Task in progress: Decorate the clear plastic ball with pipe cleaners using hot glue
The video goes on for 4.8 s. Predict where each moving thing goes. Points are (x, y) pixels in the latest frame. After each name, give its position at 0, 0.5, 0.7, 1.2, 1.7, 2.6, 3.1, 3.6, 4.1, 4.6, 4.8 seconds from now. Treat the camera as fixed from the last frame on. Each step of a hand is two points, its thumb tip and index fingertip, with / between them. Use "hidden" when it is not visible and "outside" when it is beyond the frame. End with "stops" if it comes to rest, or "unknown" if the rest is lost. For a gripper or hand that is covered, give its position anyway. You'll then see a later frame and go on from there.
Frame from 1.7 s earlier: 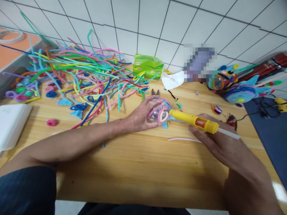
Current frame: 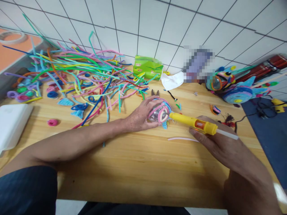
yellow hot glue gun: (195, 122) (195, 122) (195, 122) (194, 123) (237, 110) (210, 111) stops
light pink pipe cleaner: (191, 139) (191, 139) (191, 139) (191, 139) (191, 139) (191, 139) (208, 148) (187, 135) (175, 134) (182, 189) (183, 180)
left hand: (160, 124)/(165, 102) (160, 124)/(165, 102) (160, 124)/(165, 102) (160, 124)/(165, 102) (160, 124)/(164, 102) (159, 120)/(163, 99) (159, 126)/(161, 97) (163, 124)/(163, 122) (158, 123)/(158, 124) (159, 119)/(153, 125) (163, 115)/(159, 120)
right hand: (193, 128)/(190, 129) (193, 128)/(190, 129) (193, 128)/(191, 129) (193, 128)/(190, 128) (217, 115)/(212, 113) unknown

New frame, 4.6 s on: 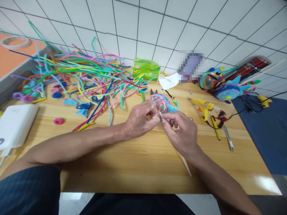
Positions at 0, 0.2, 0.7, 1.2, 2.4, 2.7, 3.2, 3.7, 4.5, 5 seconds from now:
light pink pipe cleaner: (182, 155) (182, 149) (190, 148) (197, 154) (207, 167) (191, 157) (182, 154) (181, 149) (177, 144) (177, 145)
left hand: (160, 113)/(155, 118) (163, 108)/(160, 114) (169, 114)/(163, 118) (170, 115)/(164, 121) (166, 120)/(159, 120) (165, 116)/(155, 118) (161, 107)/(161, 103) (160, 118)/(163, 102) (160, 117)/(163, 101) (161, 114)/(163, 102)
right hand: (165, 117)/(160, 118) (168, 115)/(164, 116) (169, 118)/(167, 120) (170, 119)/(168, 123) (168, 124)/(164, 121) (166, 122)/(163, 120) (167, 119)/(166, 118) (170, 115)/(167, 114) (168, 114)/(165, 113) (168, 114)/(164, 114)

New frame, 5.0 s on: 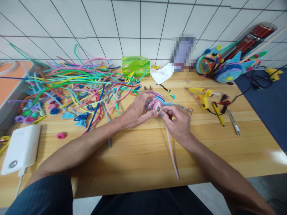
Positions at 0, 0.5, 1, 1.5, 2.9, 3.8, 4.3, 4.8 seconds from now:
left hand: (156, 112)/(157, 99) (158, 108)/(156, 98) (157, 106)/(155, 98) (157, 107)/(155, 99) stops

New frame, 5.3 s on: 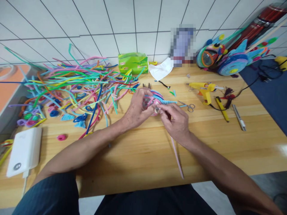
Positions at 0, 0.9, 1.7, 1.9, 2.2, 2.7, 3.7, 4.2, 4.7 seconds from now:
yellow hot glue gun: (204, 89) (204, 89) (204, 89) (204, 89) (204, 89) (204, 89) (204, 89) (204, 88) (196, 95)
light pink pipe cleaner: (174, 146) (175, 146) (172, 145) (172, 145) (172, 145) (171, 144) (169, 141) stops
right hand: (162, 110)/(154, 107) (162, 110)/(155, 106) (160, 110)/(155, 107) (160, 110)/(155, 107) (161, 110)/(156, 107) (160, 110)/(157, 107) (195, 102)/(201, 105) (198, 92)/(202, 94) unknown

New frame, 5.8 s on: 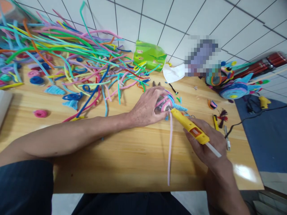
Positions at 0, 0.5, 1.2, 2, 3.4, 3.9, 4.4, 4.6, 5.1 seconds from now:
yellow hot glue gun: (190, 126) (190, 126) (190, 125) (190, 125) (193, 126) (216, 103) (213, 105) stops
small metal scissors: (191, 116) (191, 116) (191, 116) (191, 116) (191, 116) (191, 116) (191, 116) (190, 117) (200, 115)
right hand: (187, 130)/(184, 118) (186, 129)/(182, 117) (186, 129)/(183, 117) (185, 129)/(183, 118) (185, 130)/(183, 122) (206, 106)/(204, 104) (205, 117)/(210, 118) (192, 119)/(192, 118) (198, 117)/(199, 119)

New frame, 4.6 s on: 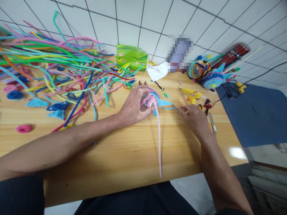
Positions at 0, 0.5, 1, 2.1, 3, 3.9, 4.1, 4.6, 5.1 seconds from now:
small metal scissors: (178, 109) (185, 107) hidden (160, 106) (161, 108) stops
right hand: (180, 112)/(180, 110) (185, 109)/(186, 110) unknown

